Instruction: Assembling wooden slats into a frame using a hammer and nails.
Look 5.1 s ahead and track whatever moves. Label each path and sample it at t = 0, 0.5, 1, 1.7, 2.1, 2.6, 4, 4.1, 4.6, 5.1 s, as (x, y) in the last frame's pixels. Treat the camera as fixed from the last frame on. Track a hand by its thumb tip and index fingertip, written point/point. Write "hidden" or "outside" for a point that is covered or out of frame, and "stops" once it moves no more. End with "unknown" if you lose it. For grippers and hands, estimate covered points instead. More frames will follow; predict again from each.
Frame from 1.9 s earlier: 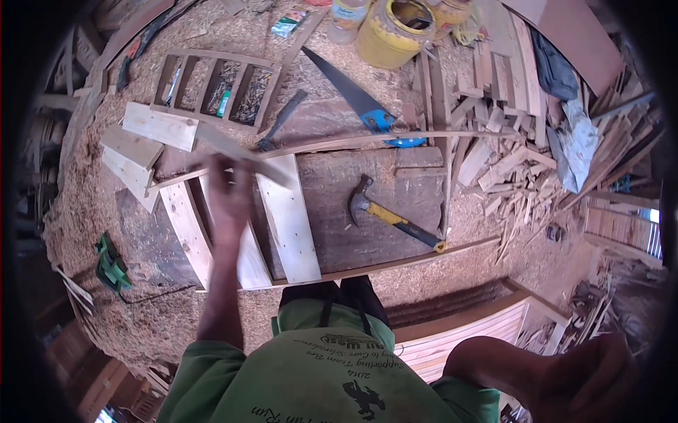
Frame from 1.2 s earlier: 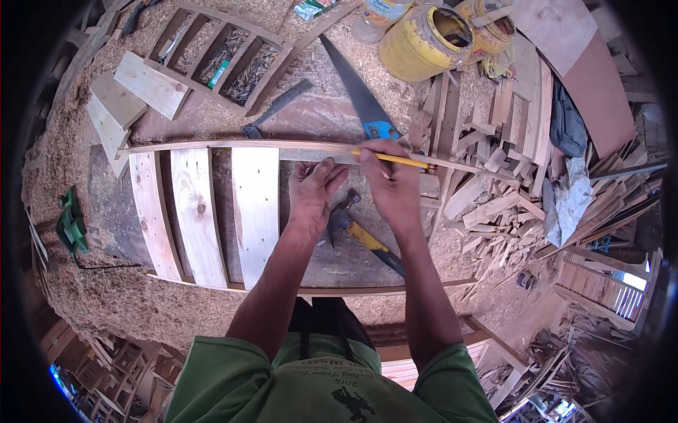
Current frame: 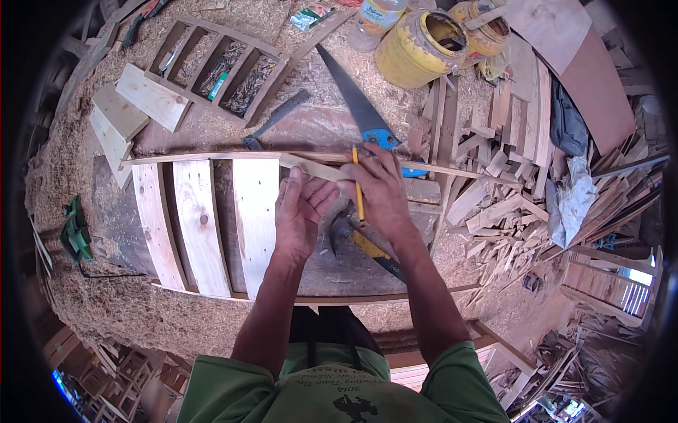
narrow wooden spacer stick: (331, 173) (336, 178) (337, 172) (337, 171) (299, 183) (272, 176) (327, 176) stops
yellow pencil: (358, 185) (369, 193) (366, 188) (371, 184) (384, 181) (382, 183) (356, 189) (352, 189) (348, 186) (347, 181)
left hand: (295, 171)/(313, 170) (295, 176)/(311, 178) (307, 174)/(313, 174) (302, 169)/(312, 171) (260, 175)/(270, 185) (233, 165)/(242, 177) (291, 174)/(312, 169) stops
right hand: (345, 183)/(347, 168) (356, 194)/(358, 172) (357, 186)/(355, 165) (358, 181)/(361, 161) (363, 169)/(371, 155) (364, 165)/(372, 155) (330, 180)/(329, 167) (327, 181)/(325, 167) stops

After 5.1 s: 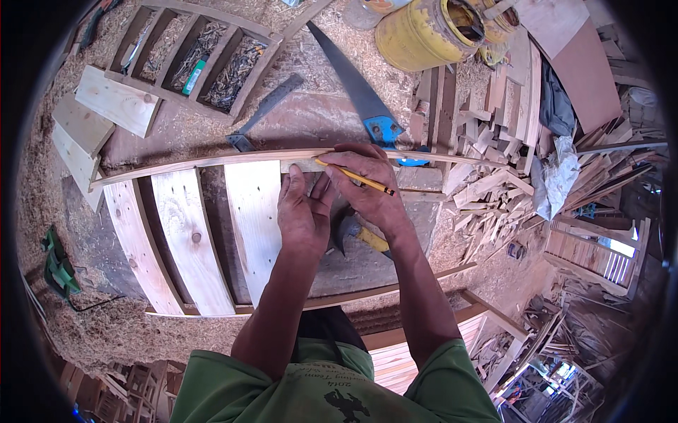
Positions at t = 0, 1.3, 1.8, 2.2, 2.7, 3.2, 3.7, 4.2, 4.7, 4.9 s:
narrow wooden spacer stick: (331, 165) (337, 161) (338, 163) (181, 134) (136, 141) (323, 281) (331, 284) (331, 282) stops
yellow pencil: (355, 177) (341, 201) (377, 227) (475, 312) (413, 317) (367, 299) (359, 278) (336, 316) (324, 314) (324, 314)
left hand: (290, 166)/(307, 158) (282, 165)/(312, 161) (284, 164)/(299, 159) (132, 150)/(148, 142) (92, 146)/(107, 138) (280, 252)/(264, 226) (295, 277)/(298, 264) (296, 267)/(297, 261) (293, 263)/(294, 258) (292, 260)/(293, 255)
right hand: (330, 173)/(326, 160) (321, 189)/(319, 172) (361, 202)/(363, 187) (447, 288)/(447, 278) (396, 289)/(394, 274) (357, 290)/(359, 274) (358, 275)/(351, 260) (327, 303)/(328, 290) (317, 304)/(315, 294) (316, 303)/(315, 293)

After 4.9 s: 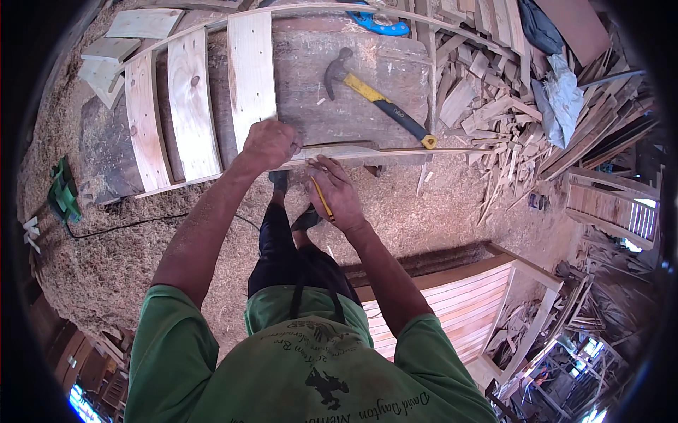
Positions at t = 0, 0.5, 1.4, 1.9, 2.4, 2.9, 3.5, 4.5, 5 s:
narrow wooden spacer stick: (329, 150) (329, 150) (104, 131) (101, 120) stops
wooden frame with two long rails and slats: (274, 82) (274, 82) (274, 82) (274, 82) (274, 82) (274, 82) (299, 31) (307, 68) (332, 60)
short pale wooden slat: (144, 23) (144, 23) (144, 23) (144, 38) (135, 14) (411, 3) (485, 150) (364, 79) (356, 72)
left hand: (290, 147)/(291, 145) (292, 148)/(294, 147) (121, 148)/(121, 153) (164, 37)/(158, 46) (141, 29)/(151, 29) (289, 33)/(280, 19) outside (255, 62)/(226, 33) (337, 66)/(338, 25)

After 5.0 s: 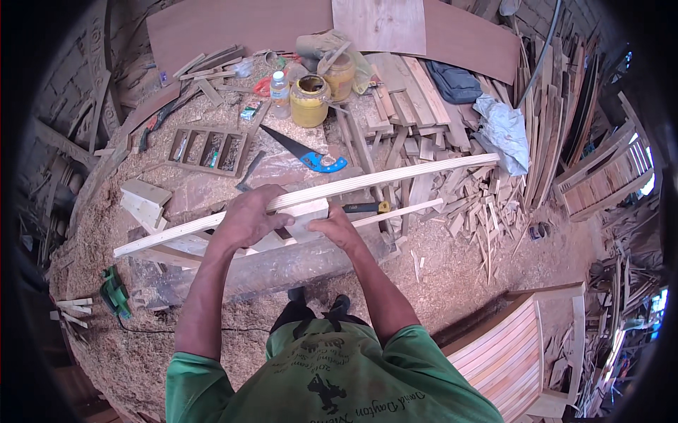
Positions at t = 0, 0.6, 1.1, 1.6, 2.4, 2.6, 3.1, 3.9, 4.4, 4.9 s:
wooden frame with two long rails and slats: (286, 221) (287, 220) (288, 219) (290, 228) (297, 232) (285, 231) (279, 255) (295, 236) (284, 223) (285, 225)
short pale wooden slat: (304, 220) (305, 217) (305, 216) (306, 213) (312, 224) (317, 231) (328, 261) (323, 242) (305, 220) (307, 222)
claw hammer with yellow and black handle: (350, 208) (350, 208) (350, 208) (329, 211) (373, 231) (382, 231) (394, 246) (378, 224) (359, 200) (358, 195)
small metal nail: hidden hidden hidden hidden hidden hidden hidden hidden (262, 197) (283, 188)
left hand: (290, 222)/(286, 197) (277, 220)/(281, 202) (280, 218)/(280, 202) (284, 232)/(279, 217) (283, 243)/(284, 226) (286, 237)/(288, 219) (227, 176)/(228, 172) (209, 140)/(212, 138) (258, 196)/(263, 193) (281, 191)/(285, 187)
right hand: (308, 225)/(302, 209) (307, 220)/(303, 206) (310, 221)/(306, 207) (327, 214)/(327, 208) (345, 223)/(358, 207) (356, 220)/(369, 206) (365, 220)/(385, 215) (353, 206)/(366, 196) (342, 190)/(350, 184) (343, 191)/(357, 179)

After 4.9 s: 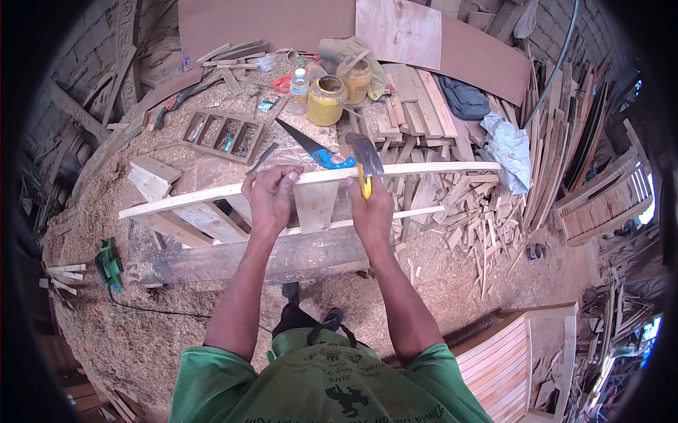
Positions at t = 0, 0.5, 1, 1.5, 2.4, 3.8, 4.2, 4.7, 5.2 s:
claw hammer with yellow and black handle: (366, 188) (346, 201) (347, 185) (355, 201) (348, 218) (351, 218) (353, 220) (359, 226) (448, 166)
left hand: (294, 176)/(298, 173) (298, 176)/(300, 172) (301, 179)/(302, 174) (297, 186)/(298, 164) (295, 190)/(298, 164) stops
right hand: (351, 182)/(365, 174) (340, 191)/(332, 153) (345, 189)/(341, 148) (352, 202)/(357, 168) (322, 188)/(324, 186) (326, 184)/(326, 190) (335, 199)/(347, 183) (354, 224)/(355, 181) (388, 168)/(416, 110)

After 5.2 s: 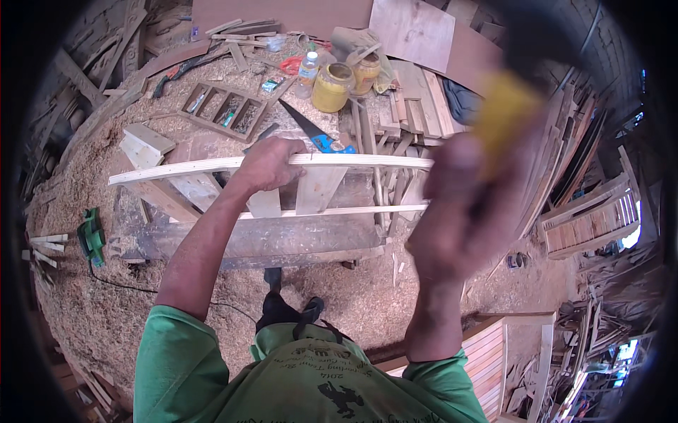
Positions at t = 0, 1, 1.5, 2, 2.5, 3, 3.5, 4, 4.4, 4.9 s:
wooden frame with two long rails and slats: (291, 187) (289, 188) (292, 188) (291, 192) (293, 200) (284, 196) (289, 190) (320, 188) (317, 190) (309, 187)
claw hammer with yellow and black handle: (482, 159) (448, 169) (411, 174) (362, 194) (378, 210) (381, 210) (377, 202) (363, 189) (360, 188) (409, 181)
small metal nail: hidden hidden hidden hidden hidden hidden (233, 124) (271, 114) (322, 161) (330, 153)
left hand: (299, 173)/(300, 156) (298, 175)/(299, 161) (303, 175)/(303, 161) (302, 182)/(301, 167) (246, 147)/(243, 149) (237, 146)/(237, 141) (234, 125)/(232, 124) (271, 103)/(276, 99) (319, 157)/(323, 155) (328, 155)/(327, 153)
right hand: (423, 155)/(457, 106) (392, 167)/(423, 122) (383, 172)/(403, 131) (353, 194)/(357, 159) (365, 202)/(370, 204) (365, 201)/(378, 201) (362, 194)/(369, 196) (350, 173)/(362, 171) (347, 170)/(359, 162) (397, 180)/(418, 137)

